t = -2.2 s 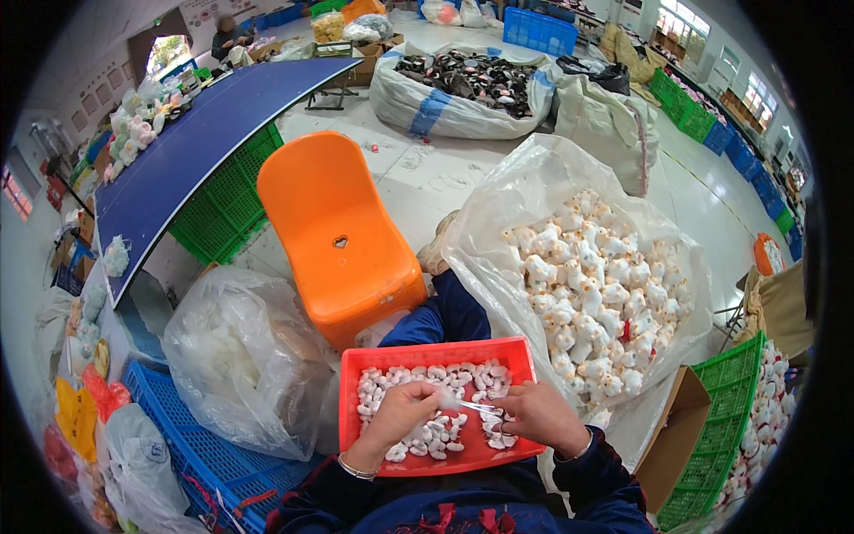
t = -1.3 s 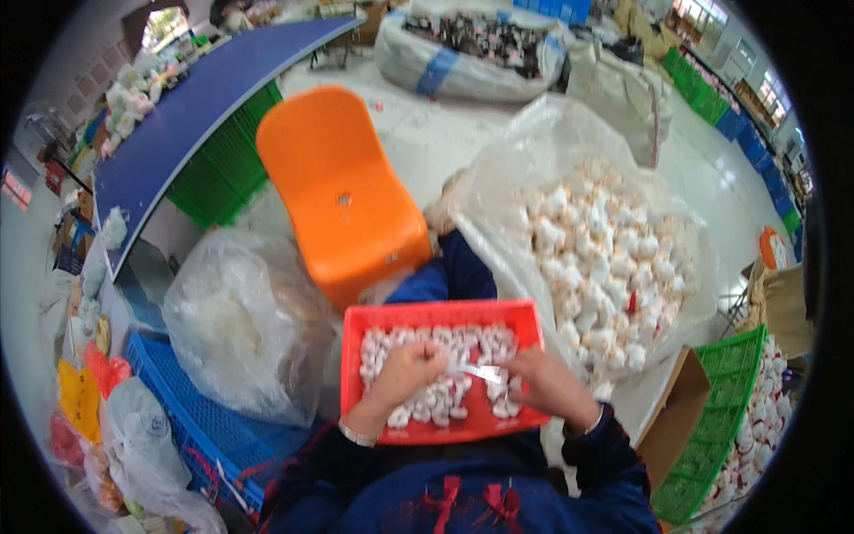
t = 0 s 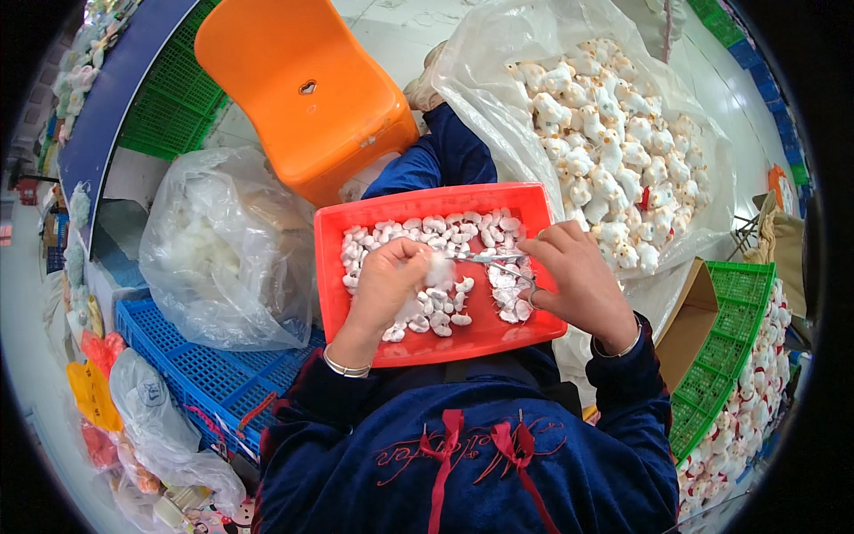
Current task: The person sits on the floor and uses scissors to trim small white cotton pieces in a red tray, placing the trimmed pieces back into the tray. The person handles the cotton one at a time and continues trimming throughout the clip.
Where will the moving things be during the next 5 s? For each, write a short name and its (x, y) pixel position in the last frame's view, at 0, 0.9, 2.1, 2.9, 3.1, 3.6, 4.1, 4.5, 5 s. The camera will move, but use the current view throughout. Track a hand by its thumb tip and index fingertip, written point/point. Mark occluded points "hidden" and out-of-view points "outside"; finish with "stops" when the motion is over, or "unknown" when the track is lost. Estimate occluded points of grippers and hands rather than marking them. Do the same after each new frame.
metal scissor-like forceps: (499, 263) (449, 302) (492, 262) (487, 267) (482, 269) (489, 266) (490, 271) (489, 264) (484, 276)
small white fabric piece: (427, 254) (389, 226) (425, 252) (437, 257) (429, 250) (428, 248) (439, 257) (430, 254) (444, 260)
wad of white cotton stuffing: (438, 271) (401, 257) (432, 265) (442, 269) (437, 261) (432, 260) (445, 265) (427, 269) (418, 312)
left hand: (434, 257)/(437, 259) (386, 229)/(393, 228) (431, 254)/(434, 253) (435, 255)/(440, 257) (429, 249)/(433, 253) (422, 249)/(430, 251) (437, 261)/(443, 259) (424, 252)/(431, 255) (440, 259)/(444, 255)
right hand: (529, 299)/(517, 256) (485, 327)/(477, 281) (535, 303)/(527, 245) (530, 293)/(516, 258) (524, 294)/(514, 252) (526, 305)/(515, 254) (531, 307)/(519, 275) (523, 302)/(516, 249) (516, 311)/(512, 284)

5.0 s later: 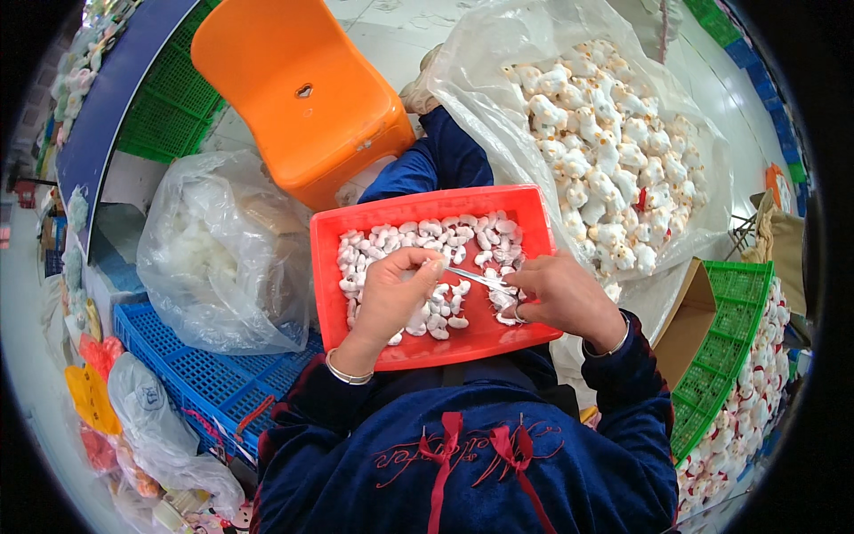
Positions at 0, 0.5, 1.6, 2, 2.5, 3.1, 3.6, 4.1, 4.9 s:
metal scissor-like forceps: (480, 279) (451, 297) (451, 270) (467, 270) (484, 268) (481, 275) (483, 268) (453, 298) (456, 274)
small white fabric piece: (440, 263) (435, 249) (411, 240) (428, 243) (433, 264) (441, 265) (430, 263) (430, 252) (420, 246)
left hand: (436, 262)/(440, 259) (431, 260)/(433, 249) (414, 250)/(411, 244) (424, 255)/(429, 250) (426, 263)/(432, 257) (431, 262)/(437, 257) (423, 261)/(425, 255) (428, 264)/(426, 254) (416, 252)/(419, 237)
right hand: (513, 314)/(509, 287) (442, 334)/(441, 336) (472, 315)/(479, 292) (484, 307)/(485, 283) (519, 301)/(511, 263) (517, 307)/(511, 279) (511, 311)/(511, 271) (449, 341)/(465, 344) (472, 312)/(484, 288)

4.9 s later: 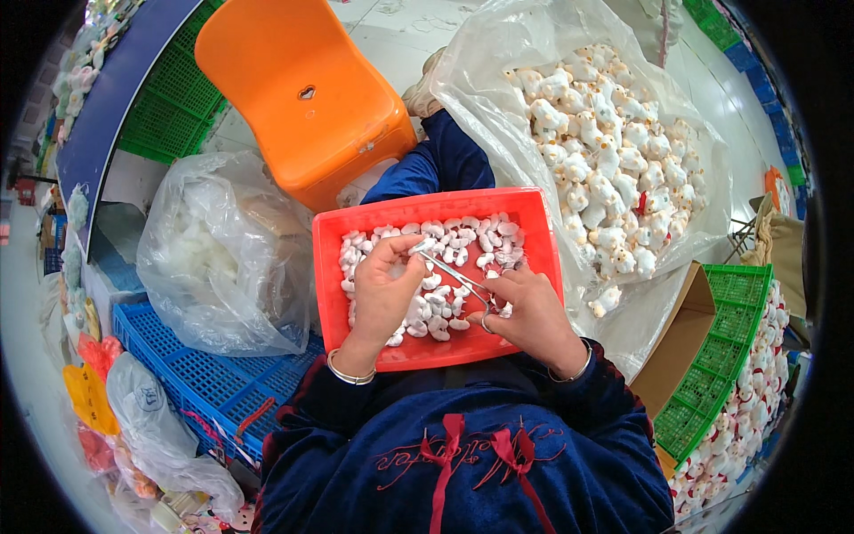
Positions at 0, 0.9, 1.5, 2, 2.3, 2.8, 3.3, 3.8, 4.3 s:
metal scissor-like forceps: (459, 276) (477, 238) (457, 297) (454, 297) (456, 293) (460, 287) (465, 294) (518, 262) (485, 267)
small white fabric piece: (423, 248) (455, 276) (428, 251) (434, 249) (432, 246) (428, 249) (425, 262) hidden hidden
left hand: (419, 254)/(422, 239) (452, 285)/(458, 281) (429, 263)/(434, 256) (433, 264)/(436, 263) (430, 259)/(434, 247) (426, 257)/(429, 244) (423, 268)/(425, 259) (422, 274)/(421, 276) (426, 266)/(427, 264)
right hand: (474, 315)/(486, 290) (460, 278)/(467, 268) (457, 349)/(483, 335) (444, 341)/(464, 337) (449, 342)/(456, 334) (465, 330)/(479, 313) (488, 332)/(493, 304) (553, 273)/(551, 264) (531, 280)/(524, 271)

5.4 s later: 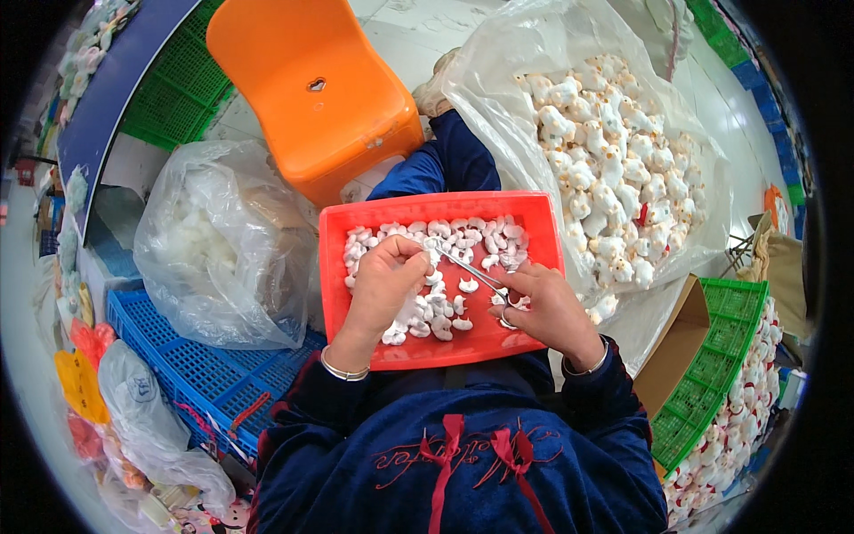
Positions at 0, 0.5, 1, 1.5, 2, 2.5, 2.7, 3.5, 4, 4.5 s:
metal scissor-like forceps: (478, 274) (474, 280) (472, 281) (471, 286) (477, 289) (478, 298) (475, 306) (486, 315) stops
small white fabric piece: (431, 247) (436, 257) (438, 264) (436, 268) (440, 267) (442, 280) (443, 296) (451, 312) (455, 304) (446, 303)
wad of white cotton stuffing: (407, 310) (408, 314) (407, 315) (406, 312) (408, 313) (399, 312) (396, 323) (391, 334) (400, 329) (404, 338)
left hand: (425, 255)/(422, 255) (431, 256)/(433, 254) (433, 258)/(437, 256) (433, 261)/(437, 265) (431, 257)/(438, 265) (425, 267)/(439, 275) (427, 287)/(441, 287) (437, 308)/(444, 307) (446, 301)/(463, 286) (450, 310)/(449, 305)
right hand: (498, 313)/(497, 283) (495, 317)/(494, 290) (491, 325)/(495, 286) (490, 324)/(490, 303) (485, 329)/(490, 305) (484, 340)/(484, 307) (492, 351)/(485, 313) (502, 359)/(492, 319) (508, 354)/(507, 327) (513, 351)/(529, 332)

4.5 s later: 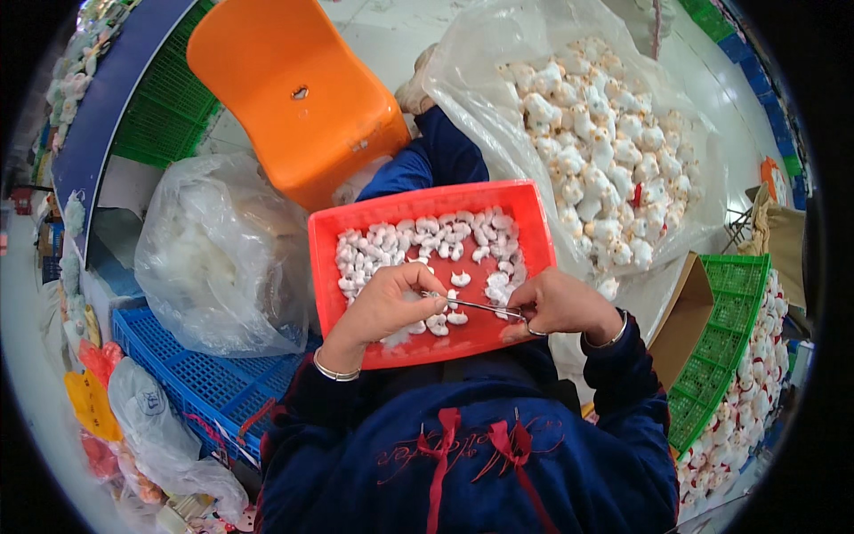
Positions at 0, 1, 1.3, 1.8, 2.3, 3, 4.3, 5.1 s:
metal scissor-like forceps: (483, 307) (496, 315) (499, 308) (514, 308) (508, 306) (507, 291) (479, 295) (484, 303)
small white fabric piece: (438, 298) (450, 306) (453, 297) (468, 298) (464, 296) (461, 286) (444, 264) (448, 272)
wad of white cotton stuffing: (398, 335) (407, 342) hidden hidden hidden (410, 319) stops
left hand: (442, 305)/(441, 300) (450, 313)/(453, 308) (451, 306)/(446, 298) (421, 294)/(426, 292) (463, 297)/(464, 292) (455, 273)/(453, 289) (434, 257)/(441, 260) (437, 265)/(447, 270)
right hand: (508, 342)/(524, 321) (520, 346)/(535, 328) (523, 341)/(538, 322) (537, 341)/(554, 323) (538, 338)/(551, 319) (553, 311)/(557, 294) (497, 339)/(513, 321) (491, 354)/(490, 318)

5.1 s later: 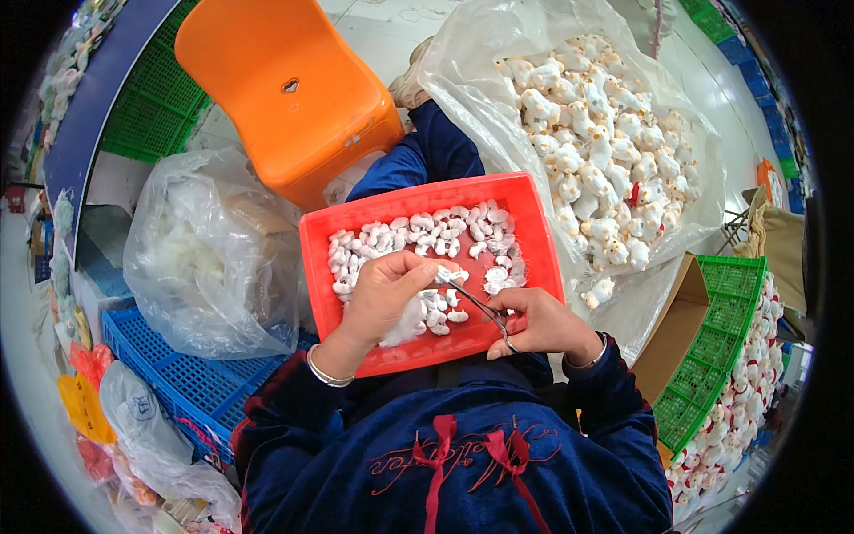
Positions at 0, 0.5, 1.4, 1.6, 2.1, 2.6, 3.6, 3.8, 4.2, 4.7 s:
metal scissor-like forceps: (480, 306) (489, 313) (493, 311) (492, 313) (494, 322) (506, 320) (510, 307) (498, 294) (482, 285) (484, 292)
small white fabric piece: (444, 274) (446, 291) (451, 292) (445, 301) (439, 304) (449, 301) (459, 273) (448, 251) (441, 254) (448, 270)
wad of white cotton stuffing: (404, 320) (389, 326) (393, 325) (399, 348) (397, 339) (401, 331) (408, 314) (409, 305) (413, 311) (410, 313)
left hand: (433, 267)/(442, 271) (432, 287)/(439, 289) (435, 285)/(443, 284) (461, 309)/(470, 301) (443, 314)/(440, 310) (447, 314)/(453, 309) (453, 278)/(459, 271) (441, 257)/(446, 251) (441, 260)/(445, 253) (445, 264)/(448, 263)
right hand: (488, 358)/(487, 321) (505, 364)/(492, 326) (503, 351)/(508, 331) (504, 353)/(513, 336) (510, 358)/(521, 346) (513, 360)/(526, 350) (520, 355)/(535, 343) (506, 347)/(514, 325) (499, 338)/(507, 308) (504, 337)/(506, 310)

